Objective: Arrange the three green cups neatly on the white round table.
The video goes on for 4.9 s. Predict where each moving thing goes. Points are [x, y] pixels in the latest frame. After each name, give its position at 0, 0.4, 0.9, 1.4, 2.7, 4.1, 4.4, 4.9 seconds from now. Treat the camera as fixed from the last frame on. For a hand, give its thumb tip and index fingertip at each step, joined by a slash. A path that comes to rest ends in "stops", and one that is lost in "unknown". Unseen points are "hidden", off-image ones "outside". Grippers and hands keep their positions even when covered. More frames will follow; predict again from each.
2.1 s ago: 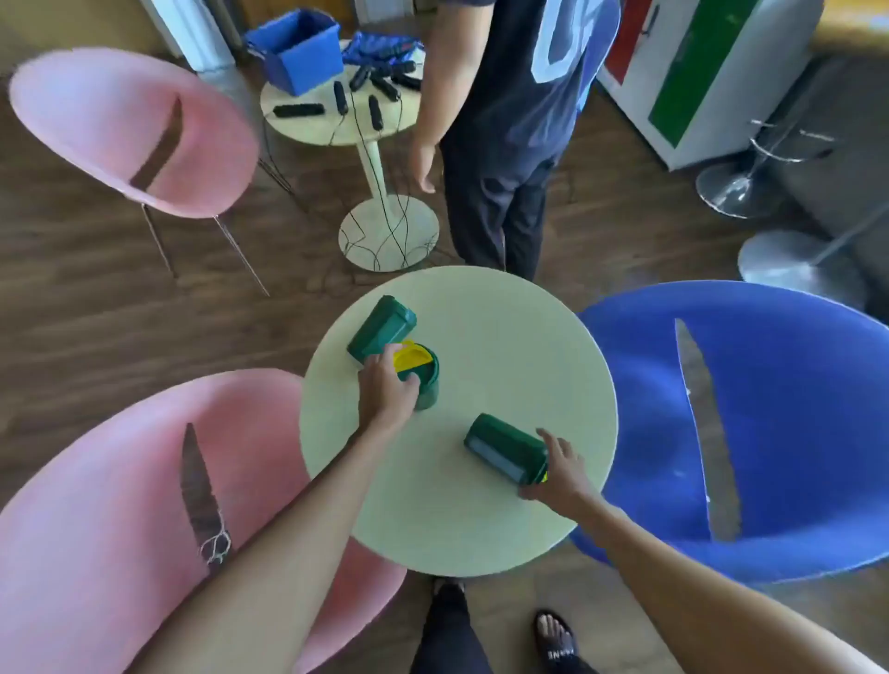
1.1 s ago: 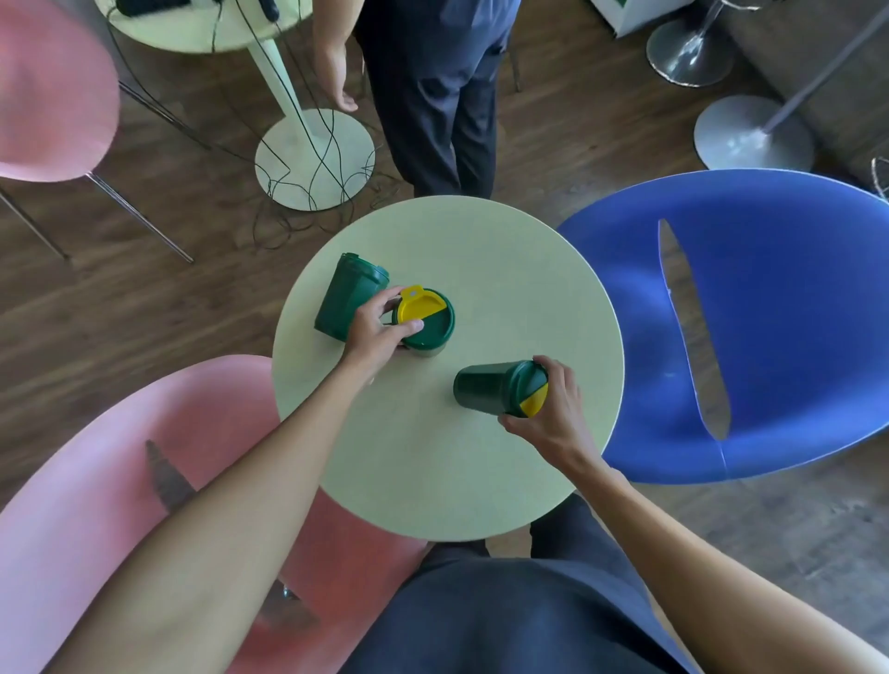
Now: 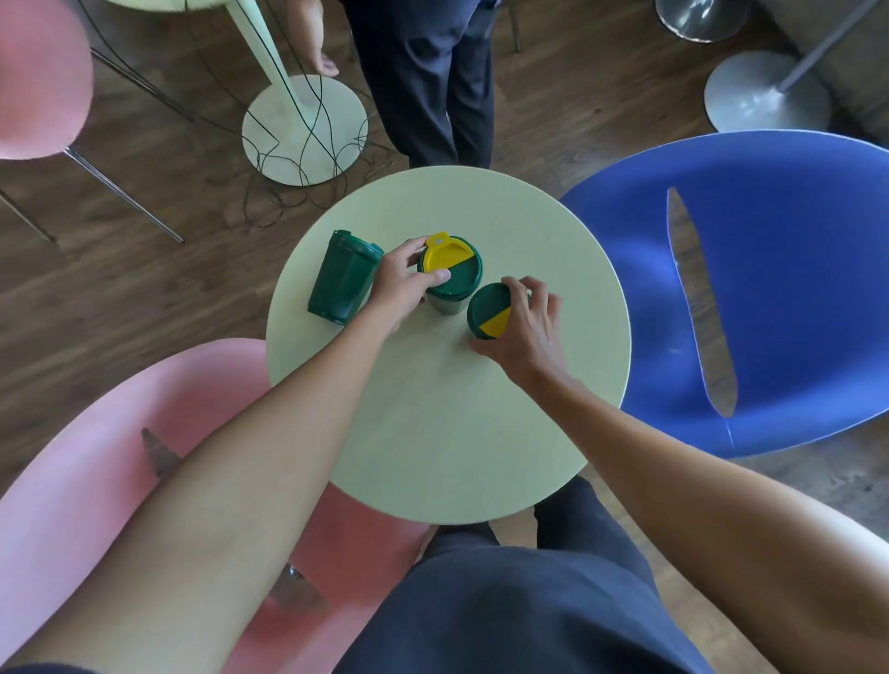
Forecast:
green cup with yellow lid: [490, 313] [487, 310] [489, 311] [486, 314] [487, 333] [504, 322] [503, 323] [596, 347]
green cup with yellow lid: [344, 278] [344, 278] [348, 272] [364, 295] [384, 381] [436, 344] [436, 344] [441, 351]
left hand: [446, 275]/[432, 243] [447, 271]/[433, 240] [368, 279]/[315, 255] [384, 323]/[336, 300] [387, 383]/[393, 348] [443, 348]/[439, 365] [433, 342]/[423, 371] [560, 281]/[559, 282]
right hand: [470, 342]/[507, 280] [460, 343]/[504, 284] [473, 335]/[502, 294] [472, 336]/[502, 293] [472, 338]/[504, 299] [504, 325]/[504, 293] [504, 324]/[506, 295] [641, 298]/[636, 282]

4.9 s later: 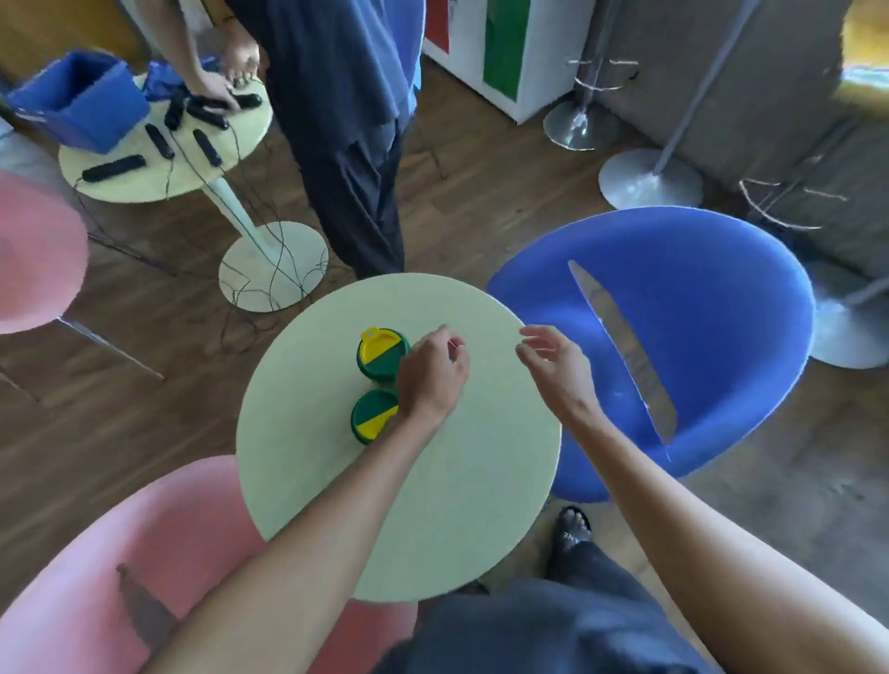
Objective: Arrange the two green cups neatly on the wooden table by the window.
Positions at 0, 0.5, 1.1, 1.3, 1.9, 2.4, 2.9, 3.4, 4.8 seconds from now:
green cup with yellow lid: [478, 386] [560, 389] hidden hidden hidden hidden hidden hidden hidden
left hand: [458, 344]/[461, 345] outside outside outside outside outside outside outside outside
right hand: [522, 346]/[518, 335] outside outside outside outside outside outside outside outside

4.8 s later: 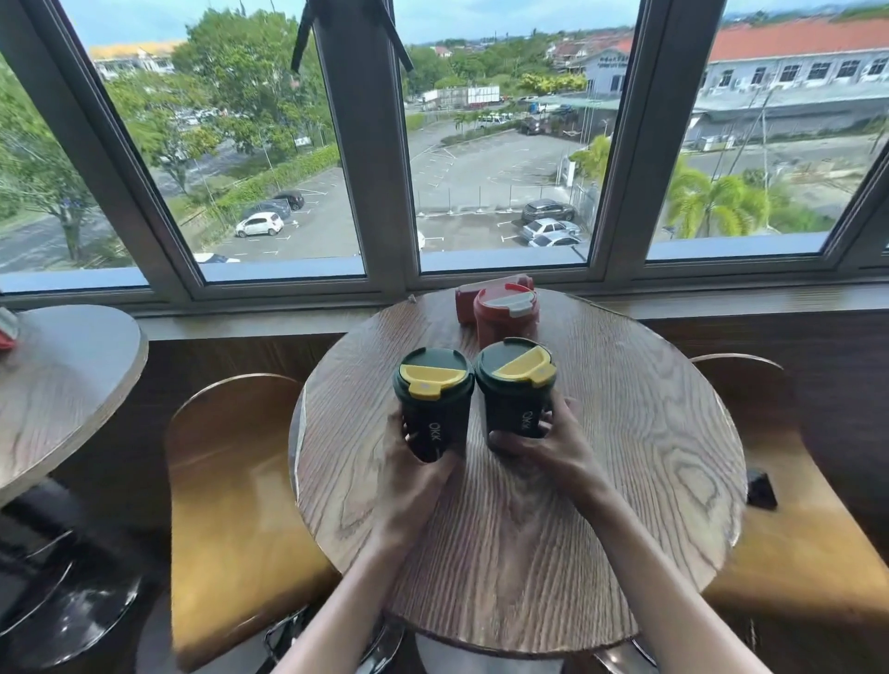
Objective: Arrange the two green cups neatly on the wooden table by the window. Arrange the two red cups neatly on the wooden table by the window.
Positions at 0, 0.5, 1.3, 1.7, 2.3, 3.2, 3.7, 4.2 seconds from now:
green cup with yellow lid: [433, 403] [461, 397] [465, 397] stops
green cup with yellow lid: [515, 391] [545, 406] [553, 412] stops
red cup with gray lid: [506, 315] [506, 315] [506, 315] [504, 323] [487, 323] [541, 335] stops
red cup with gray lid: [475, 299] [475, 299] [475, 299] [475, 299] [475, 299] [475, 299] [475, 299] [496, 296]
left hand: [460, 449]/[419, 406] [486, 444]/[437, 396] [493, 449]/[449, 400] [494, 448]/[453, 402] [494, 447]/[455, 401] [493, 449]/[454, 406] [411, 362]/[404, 354] [501, 285]/[496, 261]
right hand: [489, 441]/[515, 394] [521, 457]/[552, 406] [571, 294]/[570, 313] [498, 299]/[526, 321] [475, 304]/[501, 306] [545, 327]/[538, 297] [544, 324]/[531, 296] [547, 324]/[530, 296]

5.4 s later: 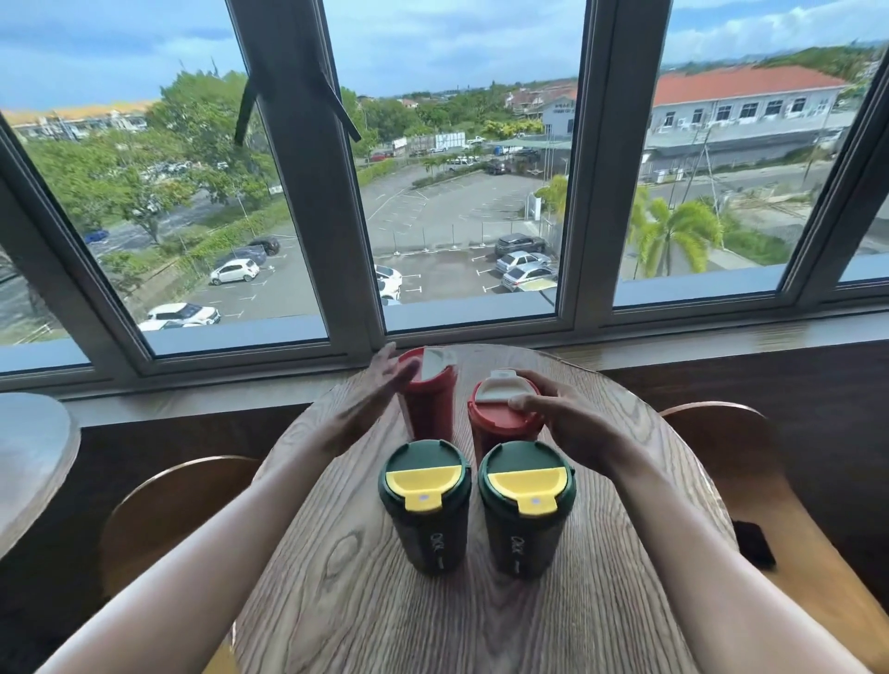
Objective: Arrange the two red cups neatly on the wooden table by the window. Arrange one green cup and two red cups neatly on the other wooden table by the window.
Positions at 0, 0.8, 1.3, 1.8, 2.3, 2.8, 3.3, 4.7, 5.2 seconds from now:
red cup with gray lid: [426, 395] [424, 404] [416, 416] [419, 415] [415, 423] hidden hidden hidden hidden
left hand: [430, 367]/[405, 347] [427, 369]/[429, 371] [421, 386]/[430, 380] [430, 383]/[439, 378] [251, 402]/[257, 394] outside outside outside outside
right hand: [511, 405]/[495, 377] [514, 402]/[498, 379] [507, 406]/[497, 382] [505, 403]/[496, 370] [340, 360]/[336, 338] outside outside outside outside

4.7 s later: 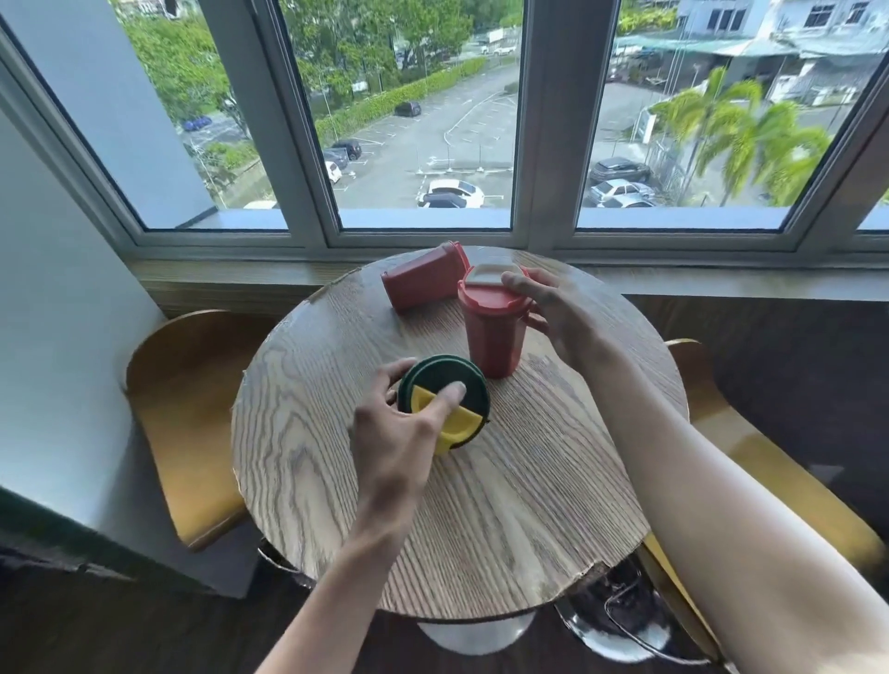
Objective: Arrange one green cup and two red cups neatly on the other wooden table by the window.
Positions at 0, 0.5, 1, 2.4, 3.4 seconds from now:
green cup with yellow lid: [444, 403] [420, 355] [418, 355] [445, 360] [445, 360]
red cup with gray lid: [495, 321] [494, 321] [493, 318] [483, 304] [484, 299]
red cup with gray lid: [425, 277] [425, 277] [425, 277] [434, 284] [397, 290]
left hand: [461, 385]/[423, 359] [413, 280]/[402, 293] [443, 403]/[410, 354] [466, 223]/[429, 241] [392, 264]/[401, 255]

